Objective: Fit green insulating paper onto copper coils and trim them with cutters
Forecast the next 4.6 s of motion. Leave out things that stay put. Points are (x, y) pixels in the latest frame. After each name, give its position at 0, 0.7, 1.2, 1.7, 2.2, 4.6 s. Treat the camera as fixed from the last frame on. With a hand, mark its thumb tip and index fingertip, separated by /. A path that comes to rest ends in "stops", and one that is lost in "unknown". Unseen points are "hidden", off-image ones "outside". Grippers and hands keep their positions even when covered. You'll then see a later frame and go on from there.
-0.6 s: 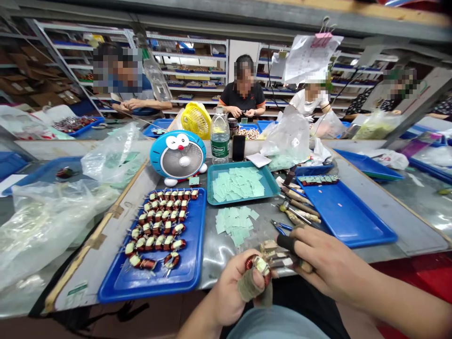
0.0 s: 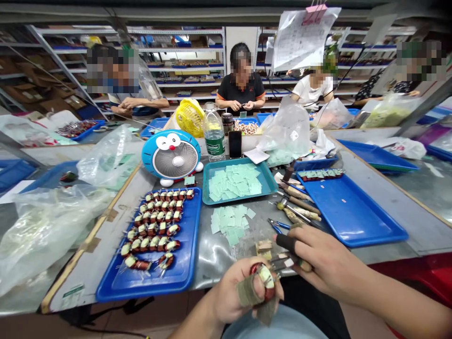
copper wire coil: (263, 279) (267, 277) (253, 262) (254, 266) (247, 239) hidden
pliers with wrapped handles: (292, 261) (293, 265) (284, 252) (284, 248) (286, 248) hidden
left hand: (261, 286)/(276, 297) (268, 284)/(275, 289) (262, 274)/(266, 277) (262, 275)/(264, 281) (257, 247)/(255, 241) unknown
right hand: (294, 258)/(292, 253) (294, 256)/(292, 258) (286, 249)/(284, 246) (286, 244)/(281, 239) (281, 255)/(293, 260) unknown

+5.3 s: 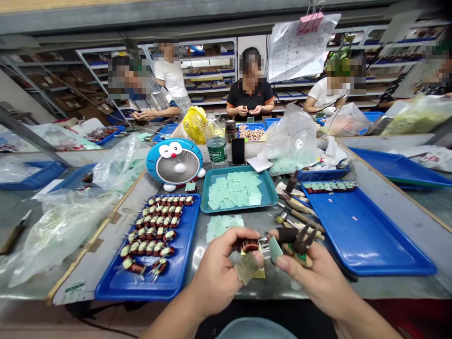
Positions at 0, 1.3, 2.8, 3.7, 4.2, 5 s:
copper wire coil: (249, 247) (268, 251) (275, 255) (275, 257) (277, 257) (277, 261)
pliers with wrapped handles: (302, 246) (311, 244) (331, 255) (325, 249) (318, 247) (322, 258)
green insulating paper square: (275, 250) (285, 259) (293, 254) (295, 256) stops
left hand: (260, 258)/(258, 241) (266, 274)/(280, 260) (279, 274)/(294, 261) (282, 275)/(297, 261) (284, 273)/(296, 260) (285, 279)/(295, 266)
right hand: (276, 259)/(267, 237) (285, 264)/(275, 240) (296, 267)/(290, 241) (297, 267)/(288, 229) (297, 270)/(283, 234) (295, 274)/(284, 246)

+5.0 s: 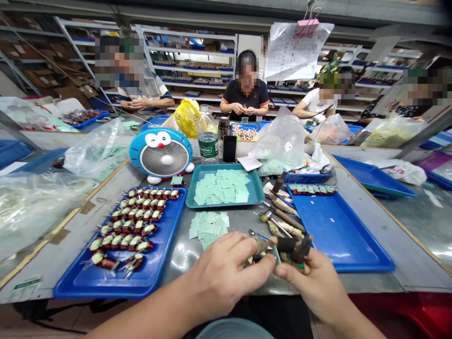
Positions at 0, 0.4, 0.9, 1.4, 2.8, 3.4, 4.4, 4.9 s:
copper wire coil: (257, 255) (256, 253) (259, 255) (257, 261) (273, 264) (269, 267) (257, 251) (260, 249)
pliers with wrapped handles: (300, 254) (301, 260) (294, 254) (301, 260) (316, 276) (310, 284) (304, 256) (315, 267)
green insulating paper square: (276, 254) (275, 256) (273, 260) (273, 257) (285, 263) (281, 265) (271, 252) (274, 248)
left hand: (263, 273)/(274, 260) (262, 270)/(274, 262) (260, 272)/(274, 265) (264, 283)/(268, 251) (275, 277)/(288, 253) (276, 283)/(285, 259) (273, 271)/(271, 249) unknown
right hand: (274, 269)/(266, 242) (274, 270)/(267, 244) (270, 272)/(260, 247) (270, 270)/(268, 243) (283, 276)/(280, 249) (283, 279)/(279, 253) (279, 262)/(273, 239) unknown

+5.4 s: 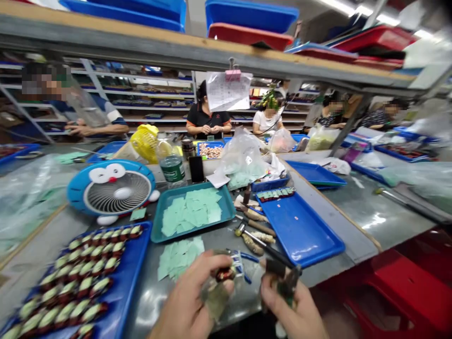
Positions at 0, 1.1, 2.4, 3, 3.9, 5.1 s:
copper wire coil: (225, 273) (247, 299) (250, 313) (248, 330) (248, 332) (214, 325)
pliers with wrapped handles: (290, 282) (290, 292) (292, 295) (293, 302) (303, 315) (250, 336)
green insulating paper square: (238, 264) (262, 294) (265, 301) (265, 311) (269, 319) (227, 330)
left hand: (225, 289)/(229, 267) (250, 318)/(259, 290) (252, 326)/(260, 307) outside/(261, 328) outside/(255, 295) (215, 312)/(221, 332)
right hand: (261, 299)/(254, 274) (258, 309)/(255, 277) (265, 318)/(258, 287) (265, 330)/(257, 292) (268, 336)/(261, 297) outside/(225, 312)

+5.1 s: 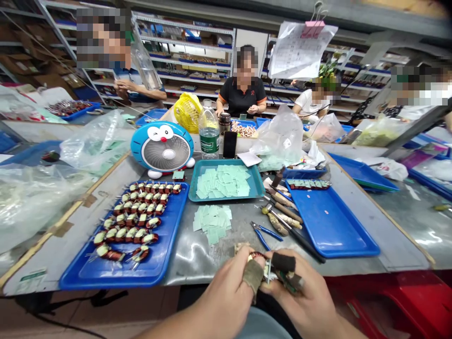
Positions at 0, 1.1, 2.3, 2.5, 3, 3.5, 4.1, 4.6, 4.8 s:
copper wire coil: (258, 264) (240, 236) (245, 237) (244, 238) (240, 233) (235, 230) (237, 233) (233, 226) (234, 227)
pliers with wrapped handles: (292, 281) (271, 267) (262, 254) (261, 254) (258, 248) (253, 249) (255, 256) (250, 248) (251, 245)
green insulating paper square: (269, 270) (248, 235) (253, 243) (252, 243) (248, 238) (244, 233) (245, 235) (240, 228) (242, 224)
left hand: (263, 255)/(261, 271) (239, 233)/(243, 245) (251, 238)/(250, 246) (250, 240)/(250, 248) (244, 232)/(245, 244) (241, 228)/(241, 238) (240, 231)/(241, 244) (238, 225)/(237, 237) (238, 224)/(237, 233)
right hand: (268, 277)/(268, 257) (268, 288)/(256, 274) (254, 274)/(252, 259) (253, 273)/(254, 268) (251, 267)/(252, 263) (250, 265)/(253, 266) (253, 285)/(251, 280) (247, 269)/(244, 263) (253, 257)/(251, 255)

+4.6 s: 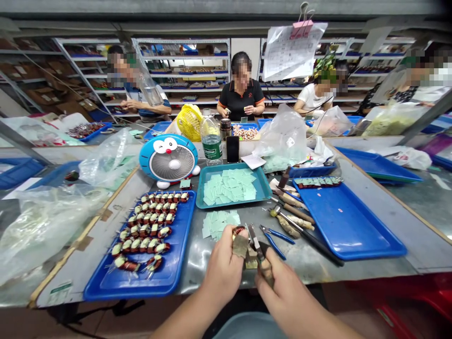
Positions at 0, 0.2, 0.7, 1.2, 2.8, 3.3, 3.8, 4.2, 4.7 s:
copper wire coil: (240, 234) (242, 235) (241, 239) (251, 259) hidden hidden (244, 237) (242, 240) (249, 245)
pliers with wrapped handles: (260, 255) (262, 253) (275, 267) (285, 274) hidden outside (276, 258) (262, 253) (267, 258)
green insulating paper square: (248, 236) (250, 232) (246, 230) (257, 257) hidden hidden (254, 235) (250, 240) (257, 245)
left hand: (245, 233)/(246, 245) (245, 232)/(245, 241) (243, 245)/(243, 225) (267, 276)/(260, 249) unknown
right hand: (259, 278)/(255, 271) (264, 265)/(262, 263) (271, 283)/(269, 255) (291, 278)/(274, 257) unknown

